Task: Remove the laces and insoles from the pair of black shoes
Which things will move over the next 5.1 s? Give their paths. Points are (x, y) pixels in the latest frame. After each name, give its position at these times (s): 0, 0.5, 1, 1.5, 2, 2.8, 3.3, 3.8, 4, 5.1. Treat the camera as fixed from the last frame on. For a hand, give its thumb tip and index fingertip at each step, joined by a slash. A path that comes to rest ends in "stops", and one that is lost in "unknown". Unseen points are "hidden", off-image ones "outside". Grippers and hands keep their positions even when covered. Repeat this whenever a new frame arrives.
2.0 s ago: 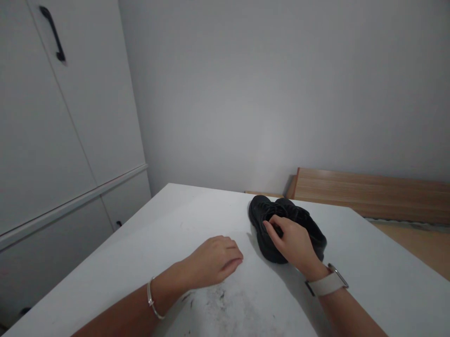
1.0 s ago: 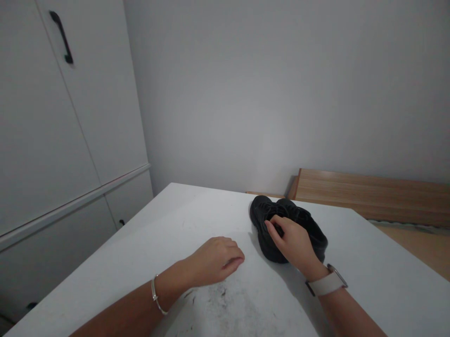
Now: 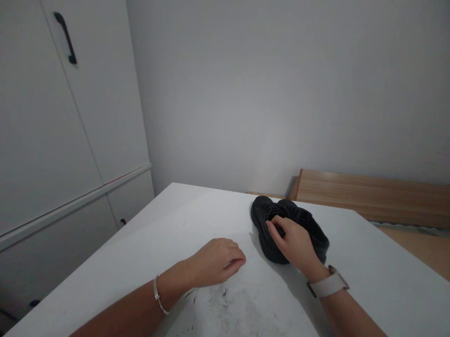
black leather shoe: (269, 230) (268, 230) (268, 231) (267, 233) (250, 257) (244, 272) stops
black shoelace: (268, 211) (268, 211) (268, 211) (268, 211) (268, 211) (247, 239) (248, 239) stops
left hand: (244, 263)/(245, 268) (243, 263)/(244, 268) (243, 263)/(245, 268) (243, 263)/(245, 268) (240, 237)/(244, 232) (242, 248)/(248, 240) (242, 247)/(248, 242) (242, 247)/(251, 241) (242, 247)/(251, 242) (240, 248)/(248, 248)
right hand: (268, 223)/(273, 232) (267, 223)/(273, 233) (267, 223)/(272, 232) (264, 228)/(269, 233) (241, 264)/(236, 269) (258, 249)/(253, 244) (258, 244)/(252, 245) (259, 243)/(254, 245) (258, 242)/(255, 245) (268, 234)/(259, 234)

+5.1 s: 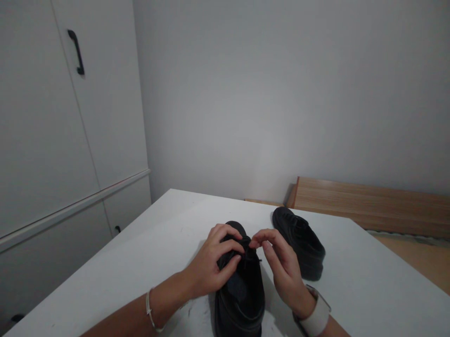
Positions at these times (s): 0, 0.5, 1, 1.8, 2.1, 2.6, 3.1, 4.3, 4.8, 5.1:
black shoelace: (247, 249) (240, 248) (241, 245) (240, 241) (241, 240) (242, 240) (243, 246) (244, 242) (239, 239) (240, 239)
left hand: (237, 256)/(245, 256) (237, 252)/(230, 267) (233, 241)/(226, 249) (227, 239)/(225, 242) (235, 239)/(229, 236) (233, 233)/(226, 228) (229, 229)/(226, 242) (232, 239)/(227, 235) (225, 227)/(221, 223) (225, 224)/(220, 224)
right hand: (264, 242)/(255, 241) (256, 249)/(249, 264) (254, 240)/(257, 248) (253, 235)/(257, 241) (257, 239)/(255, 231) (260, 233)/(258, 227) (269, 227)/(259, 236) (262, 229)/(264, 237) (255, 239)/(257, 246) (266, 225)/(265, 230)

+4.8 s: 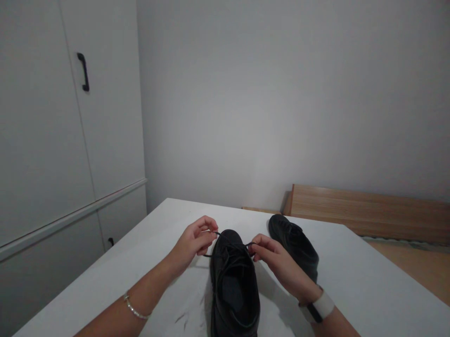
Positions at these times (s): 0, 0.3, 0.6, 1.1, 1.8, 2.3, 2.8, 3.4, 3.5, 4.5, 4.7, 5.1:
left hand: (220, 234)/(216, 231) (220, 231)/(216, 232) (213, 225)/(212, 230) (222, 235)/(213, 255) (225, 250)/(221, 253) (222, 247)/(220, 248) (222, 247)/(220, 250) (226, 248)/(221, 244) (226, 250)/(220, 248) (224, 242)/(218, 242) (224, 252)/(220, 250) (220, 239)/(218, 232)
right hand: (250, 246)/(251, 253) (259, 232)/(259, 237) (279, 225)/(274, 232) (249, 244)/(251, 252) (245, 247)/(249, 254) (248, 243)/(251, 248) (247, 244)/(250, 251) (249, 244)/(249, 242) (248, 245)/(249, 247) (251, 244)/(256, 253) (248, 255)/(254, 261) (252, 243)/(256, 252)

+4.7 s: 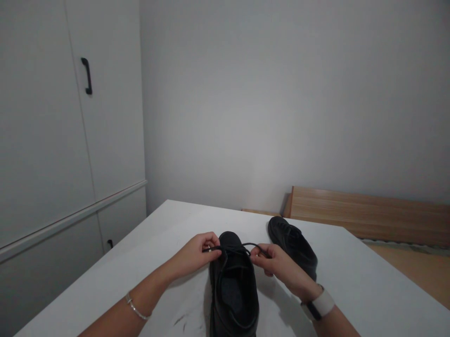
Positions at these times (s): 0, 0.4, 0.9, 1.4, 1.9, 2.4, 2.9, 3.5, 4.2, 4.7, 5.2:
black shoelace: (235, 249) (234, 247) (236, 246) (236, 250) (235, 248) (237, 243) (233, 246) (234, 226) (223, 231) (230, 246) (202, 224)
left hand: (224, 254)/(219, 251) (220, 241)/(217, 234) (213, 224)/(212, 222) (208, 220)/(212, 252) (224, 248)/(220, 251) (222, 243)/(223, 245) (209, 248)/(215, 247) (202, 216)/(200, 224) (208, 221)/(210, 222) (231, 252)/(228, 254) (200, 211)/(195, 207)
right hand: (247, 256)/(253, 263) (251, 245)/(255, 254) (267, 230)/(265, 237) (282, 227)/(270, 253) (243, 248)/(242, 251) (250, 242)/(250, 246) (253, 254)/(251, 253) (280, 227)/(281, 227) (269, 237)/(269, 236) (237, 257)/(228, 256) (254, 250)/(243, 246)

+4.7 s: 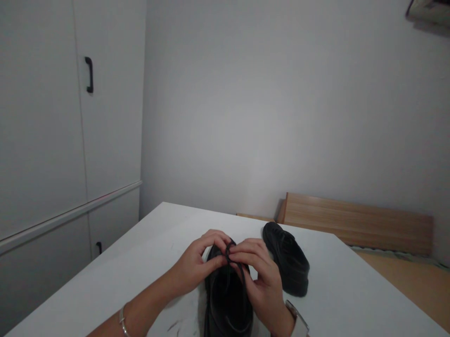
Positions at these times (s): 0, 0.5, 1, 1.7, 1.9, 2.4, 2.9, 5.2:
black leather shoe: (229, 289) (229, 289) (229, 289) (229, 285) (231, 285) (225, 283) (224, 268) (227, 271)
black shoelace: (229, 251) (204, 229) (159, 238) (147, 265) stops
left hand: (229, 257)/(226, 259) (200, 215)/(194, 211) (165, 207)/(169, 209) (224, 257)/(224, 243) (224, 286)/(237, 261) (231, 250)/(232, 256) (227, 249)/(229, 259) (223, 254)/(225, 253)
right hand: (235, 262)/(227, 260) (251, 255)/(241, 252) (260, 250)/(250, 251) (257, 250)/(248, 249) (250, 249)/(245, 245) (236, 263)/(236, 269) (224, 295)/(218, 301) (132, 278)/(108, 256)

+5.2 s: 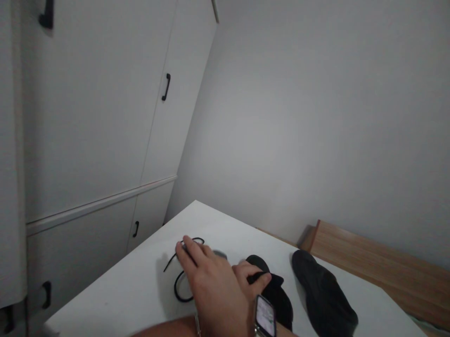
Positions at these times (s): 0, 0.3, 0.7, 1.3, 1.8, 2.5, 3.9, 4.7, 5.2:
black leather shoe: (271, 294) (271, 293) (259, 300) (208, 220) (204, 225) (213, 230) stops
black leather shoe: (324, 296) (324, 296) (324, 296) (324, 296) (324, 296) (307, 297) (270, 309) (276, 312) (270, 309)
gray insole: (217, 258) (196, 281) (206, 279) stops
black shoelace: (316, 272) (316, 272) (316, 272) (316, 272) (316, 272) (316, 272) (272, 287) (288, 297) (268, 285)
left hand: (269, 274)/(270, 273) (272, 277)/(272, 279) (266, 265)/(265, 275) (225, 187)/(225, 193) (222, 198)/(218, 201) (237, 289)/(247, 279) (268, 288)/(274, 293) (279, 292)/(274, 303) (264, 277)/(262, 278)
right hand: (191, 271)/(175, 244) (163, 324)/(162, 273) (273, 295)/(256, 280) (288, 285)/(280, 292) (288, 282)/(280, 290) (303, 293)/(300, 293) (284, 305)/(282, 287) (334, 296)/(322, 301) (282, 288)/(280, 290)

